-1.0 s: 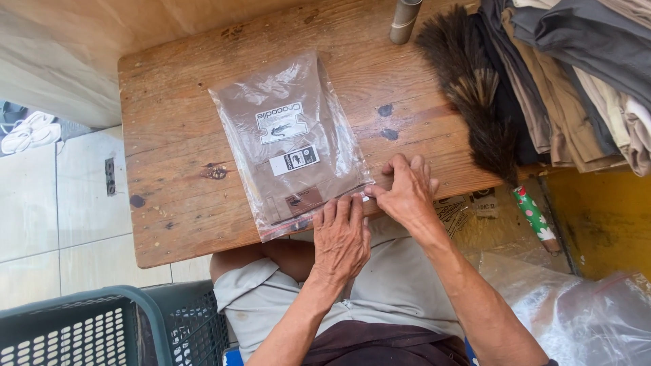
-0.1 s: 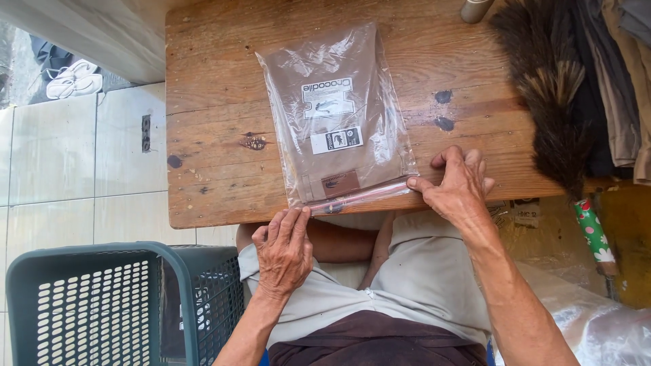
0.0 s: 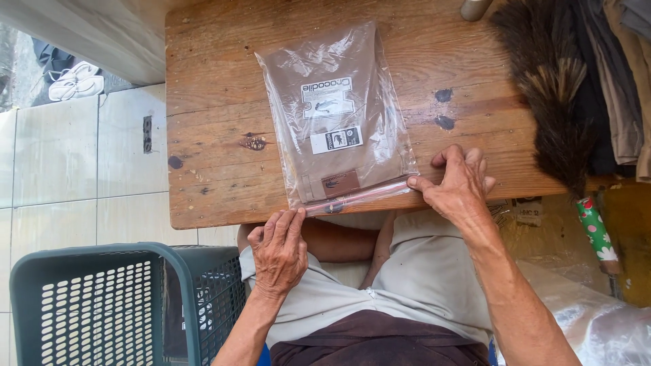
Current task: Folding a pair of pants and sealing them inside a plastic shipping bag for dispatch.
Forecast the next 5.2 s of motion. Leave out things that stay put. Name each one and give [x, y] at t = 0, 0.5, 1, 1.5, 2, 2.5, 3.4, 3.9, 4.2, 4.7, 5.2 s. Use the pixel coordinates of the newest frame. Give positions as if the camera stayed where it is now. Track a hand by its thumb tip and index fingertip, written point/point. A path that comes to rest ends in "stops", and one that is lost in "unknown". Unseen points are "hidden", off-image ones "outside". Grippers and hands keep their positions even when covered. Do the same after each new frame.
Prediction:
brown pants in clear plastic bag: [336, 120] [338, 121] [336, 130] [342, 137] [339, 144] [332, 173] [371, 171] [381, 194] [333, 227] [113, 355] [247, 217]
left hand: [295, 233]/[304, 210] [290, 226]/[298, 213] [297, 220]/[294, 218] [298, 217]/[301, 216] [298, 217]/[300, 213] [317, 264]/[308, 266] [291, 166]/[267, 156] [312, 216]/[300, 197] [265, 256]/[261, 246] outside [155, 264]/[128, 246]
right hand: [410, 181]/[437, 166] [409, 183]/[439, 167] [408, 185]/[420, 170] [334, 213]/[327, 209] [369, 201]/[363, 202] [399, 235]/[410, 225] [454, 157]/[441, 165] [448, 218]/[457, 172] [396, 245]/[399, 203] [182, 312]/[162, 289] [317, 242]/[323, 223]

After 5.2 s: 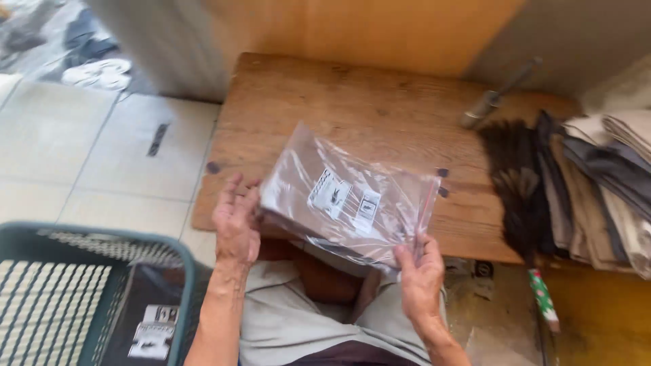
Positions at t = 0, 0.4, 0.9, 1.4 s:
brown pants in clear plastic bag: [349, 201] [422, 183] [418, 179] [415, 182]
lint roller with gray handle: [488, 104] [488, 104] [488, 104] [599, 131]
left hand: [263, 200]/[241, 177] [408, 226]/[383, 179] [373, 170]/[379, 130] [392, 207]/[387, 167]
right hand: [391, 248]/[400, 236] [444, 262]/[438, 249] [649, 141]/outside [625, 128]/[625, 128]

